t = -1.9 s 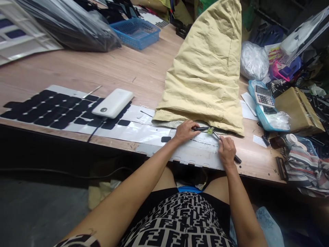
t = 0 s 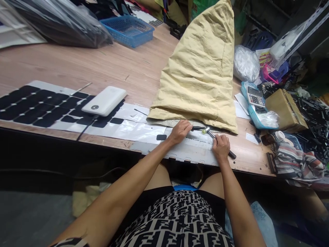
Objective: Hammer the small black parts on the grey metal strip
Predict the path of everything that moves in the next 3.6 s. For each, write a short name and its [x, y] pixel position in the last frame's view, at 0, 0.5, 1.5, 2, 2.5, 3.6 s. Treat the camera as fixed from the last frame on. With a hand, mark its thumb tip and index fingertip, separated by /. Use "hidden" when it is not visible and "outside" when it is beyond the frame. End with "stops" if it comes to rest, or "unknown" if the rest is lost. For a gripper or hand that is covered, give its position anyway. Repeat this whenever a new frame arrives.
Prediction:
left hand: [192, 126]/[189, 133] [187, 176]/[186, 177] [203, 111]/[203, 109] [195, 120]/[197, 117] [195, 132]/[196, 127] [197, 131]/[198, 127]
right hand: [215, 139]/[214, 136] [215, 139]/[215, 136] [216, 140]/[214, 138] [216, 140]/[214, 138] [216, 139]/[214, 137] [211, 137]/[208, 132]

